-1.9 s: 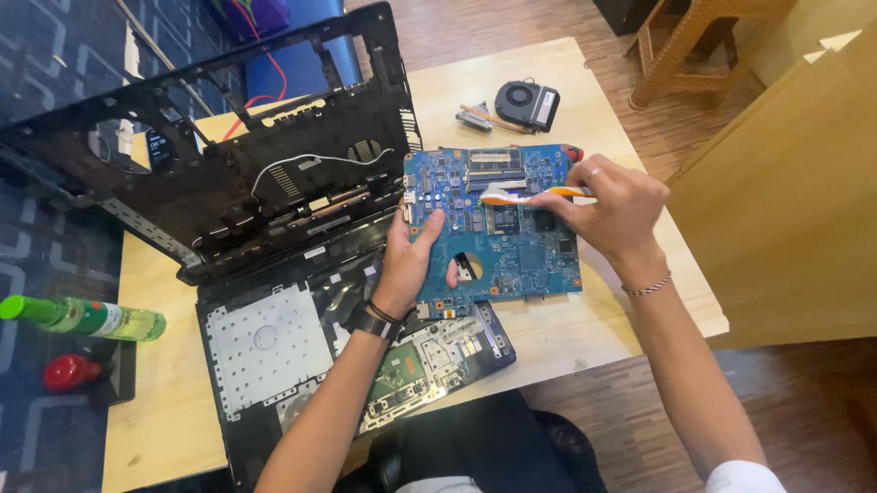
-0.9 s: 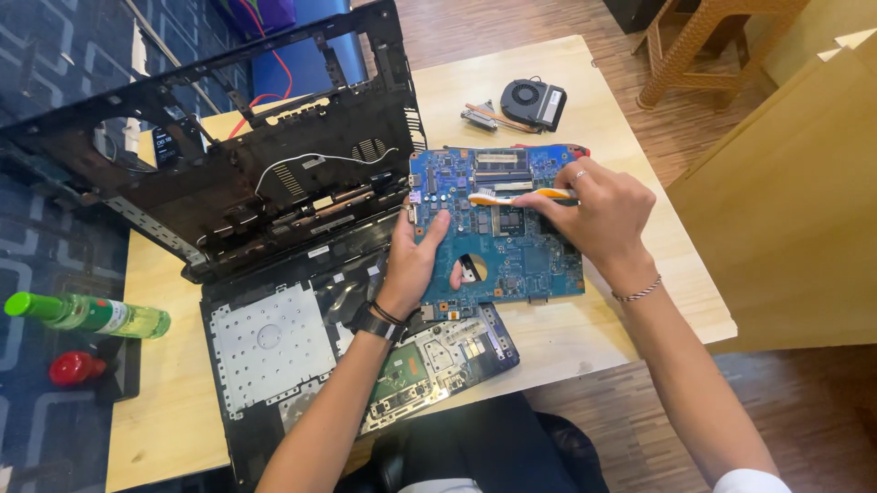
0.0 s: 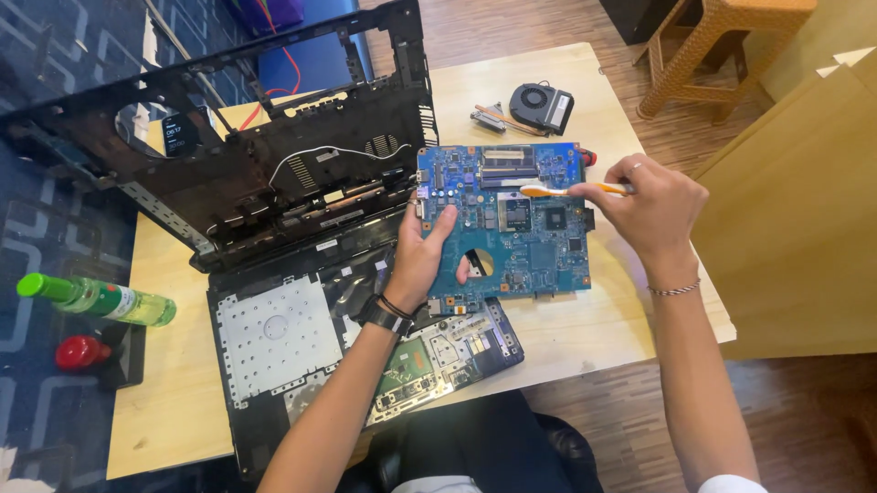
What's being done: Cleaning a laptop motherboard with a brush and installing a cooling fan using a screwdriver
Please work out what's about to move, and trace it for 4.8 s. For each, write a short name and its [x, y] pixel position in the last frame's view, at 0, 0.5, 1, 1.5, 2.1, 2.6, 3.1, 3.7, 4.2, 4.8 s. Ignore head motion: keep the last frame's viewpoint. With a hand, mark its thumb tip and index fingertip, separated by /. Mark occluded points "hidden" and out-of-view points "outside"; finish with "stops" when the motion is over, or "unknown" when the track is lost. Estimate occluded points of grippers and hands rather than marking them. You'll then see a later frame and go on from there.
orange and white toothbrush: [585, 189] [575, 197] [560, 201] [556, 205] [551, 201] [609, 180] [586, 156] [552, 181] [571, 180] [586, 174]
right hand: [570, 189]/[618, 191] [562, 195]/[609, 197] [544, 199]/[588, 193] [536, 202]/[581, 195] [531, 199]/[579, 194] [596, 167]/[630, 180] [578, 150]/[630, 163] [540, 175]/[588, 177] [560, 175]/[608, 175] [570, 172]/[623, 169]

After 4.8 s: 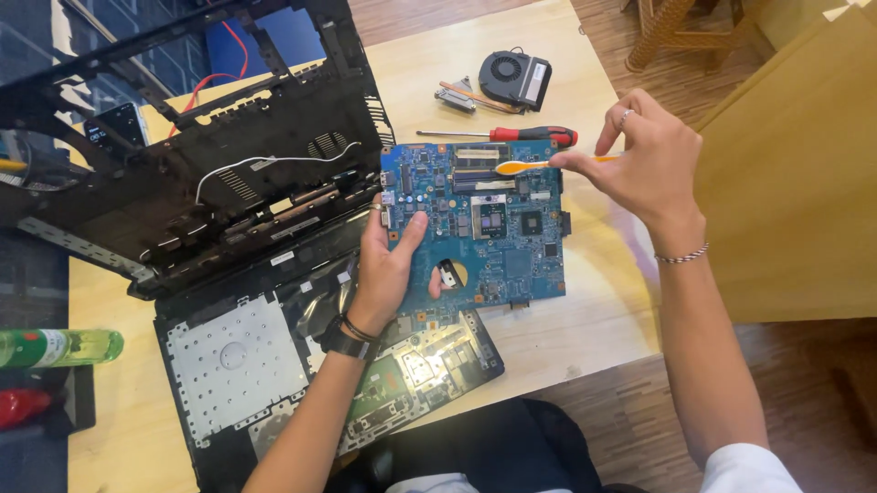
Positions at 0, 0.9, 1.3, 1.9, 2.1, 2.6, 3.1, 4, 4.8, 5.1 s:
blue laptop motherboard: [476, 225] [487, 242] [515, 228] [504, 267] [504, 273] [499, 278] [502, 267] [513, 271] stops
orange and white toothbrush: [567, 162] [605, 224] [658, 272] [601, 345] [595, 364] [594, 393] [631, 366] [626, 394] [620, 406] [628, 403]
left hand: [425, 215]/[418, 198] [412, 220]/[422, 210] [347, 226]/[450, 219] [450, 266]/[465, 236] [456, 267]/[465, 237] [452, 271]/[461, 235] [459, 265]/[453, 236] [471, 278]/[464, 225] stops
right hand: [549, 161]/[609, 154] [567, 230]/[574, 246] [589, 265]/[588, 281] [582, 320]/[498, 370] [631, 383]/[547, 375] [599, 391]/[617, 390] [633, 352]/[647, 371] [627, 382]/[648, 403] [614, 394]/[633, 421] [628, 393]/[636, 412]

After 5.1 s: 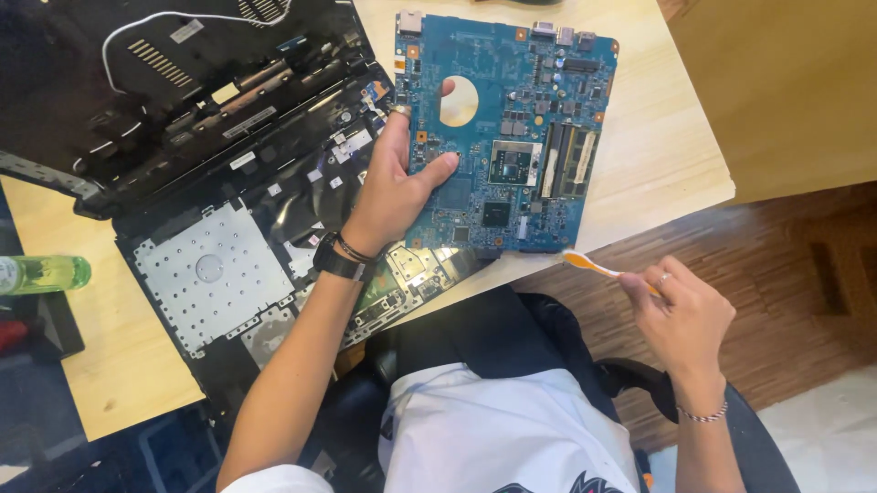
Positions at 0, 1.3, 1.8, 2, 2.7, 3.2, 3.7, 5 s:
blue laptop motherboard: [502, 141] [495, 138] [499, 119] [500, 115] [546, 135] [542, 127] [540, 122] [528, 146]
orange and white toothbrush: [625, 278] [585, 258] [604, 241] [603, 260] [561, 224] [571, 220] [549, 223] [544, 119]
left hand: [458, 150]/[441, 86] [455, 146]/[433, 81] [447, 149]/[422, 92] [447, 156]/[427, 96] [470, 164]/[462, 128] [470, 155]/[460, 120] [467, 152]/[457, 119] [464, 163]/[464, 144]
right hand: [626, 268]/[633, 286] [592, 264]/[602, 258] [617, 250]/[607, 246] [605, 263]/[604, 269] [563, 232]/[586, 232] [600, 234]/[580, 230] [585, 237]/[557, 230] [661, 131]/[539, 110]

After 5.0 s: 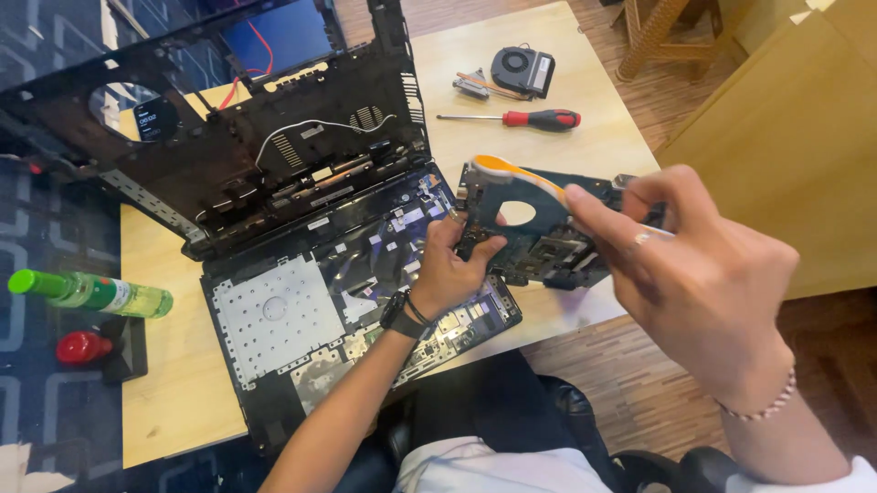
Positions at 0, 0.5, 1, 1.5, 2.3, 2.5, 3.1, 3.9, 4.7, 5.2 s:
blue laptop motherboard: [551, 226] [559, 194] [556, 211] [551, 206] [551, 209] [544, 199] [547, 198] [520, 175] [500, 217] [495, 203]
orange and white toothbrush: [569, 200] [512, 223] [643, 210] [729, 182] [719, 191] [642, 212] [639, 220] [631, 232] [605, 237] [559, 211]
left hand: [502, 235]/[502, 223] [499, 228]/[499, 209] [502, 229]/[499, 210] [499, 224]/[496, 205] [503, 225]/[495, 208] [499, 222]/[492, 205] [500, 218]/[492, 200] [473, 201]/[464, 176] [475, 226]/[459, 198] [493, 216]/[477, 203]
right hand: [644, 212]/[567, 193] [539, 225]/[524, 219] [656, 202]/[665, 204] [739, 181]/[750, 176] [726, 189]/[735, 183] [651, 211]/[659, 208] [650, 222]/[654, 216] [627, 243]/[622, 230] [618, 258]/[610, 236] [585, 245]/[563, 212]

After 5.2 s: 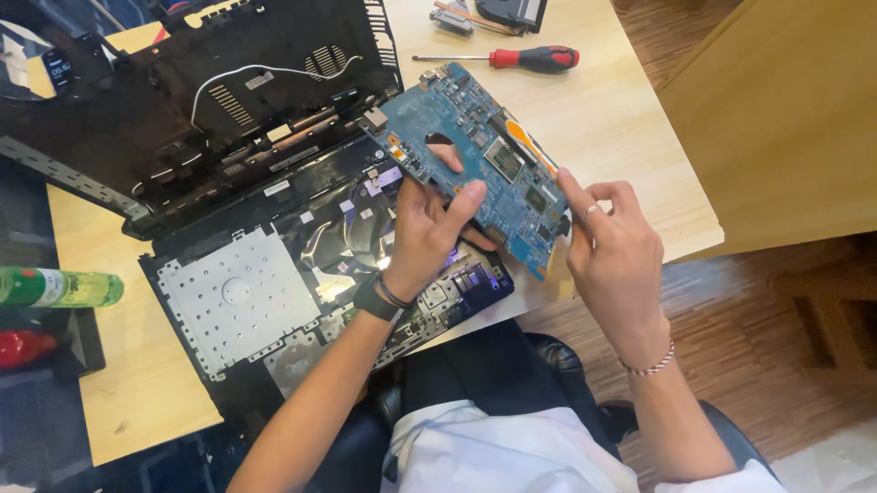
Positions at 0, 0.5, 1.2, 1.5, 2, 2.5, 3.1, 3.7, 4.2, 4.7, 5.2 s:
blue laptop motherboard: [480, 167] [480, 166] [471, 165] [472, 163] [470, 161] [506, 164] [546, 181] stops
orange and white toothbrush: [554, 173] [569, 183] [582, 197] [545, 167] [571, 200] [625, 140] [625, 158] [627, 157] [622, 155] [619, 100] [600, 84]
left hand: [477, 185]/[458, 168] [459, 175]/[443, 163] [454, 176]/[435, 162] [456, 184]/[442, 166] [452, 180]/[439, 165] [472, 181]/[468, 143] [495, 186]/[439, 141] [515, 196]/[452, 142] [512, 188]/[454, 142] [507, 158]/[474, 140] [500, 152]/[479, 135]
right hand: [582, 211]/[558, 174] [607, 213]/[576, 188] [610, 225]/[585, 199] [585, 205]/[551, 172] [599, 228]/[576, 201] [624, 166]/[631, 148] [625, 172]/[634, 168] [630, 174]/[639, 167] [625, 170]/[634, 164] [630, 114]/[639, 110] [612, 91]/[614, 89]

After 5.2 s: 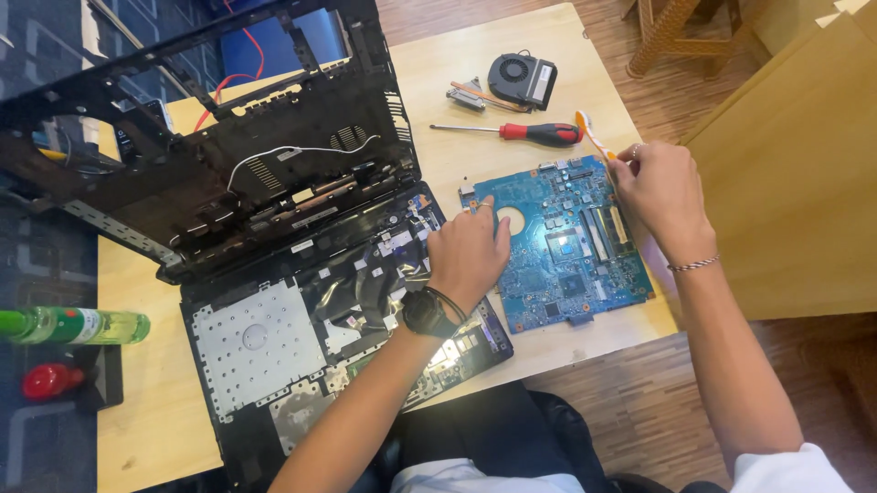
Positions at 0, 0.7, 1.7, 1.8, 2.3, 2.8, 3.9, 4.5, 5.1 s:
orange and white toothbrush: [607, 155] [487, 90] [448, 113] stops
black cooling fan with copper heat pipe: [519, 82] [519, 82] [511, 86] [511, 85] [529, 76] [615, 90] [639, 202] [652, 206] [656, 195]
left hand: [505, 220]/[487, 202] [502, 220]/[487, 197] [500, 222]/[486, 197] [501, 223]/[486, 198] [499, 221]/[487, 199] [485, 201]/[486, 189] [499, 216]/[486, 185] [498, 211]/[480, 176] [497, 219]/[485, 199]
right hand: [617, 164]/[620, 162] [495, 92]/[511, 87] [510, 110]/[512, 45] [512, 107]/[513, 43] [522, 115]/[539, 39] [580, 116]/[629, 57] [592, 209]/[665, 176] [605, 203]/[677, 176] [615, 189]/[676, 169]

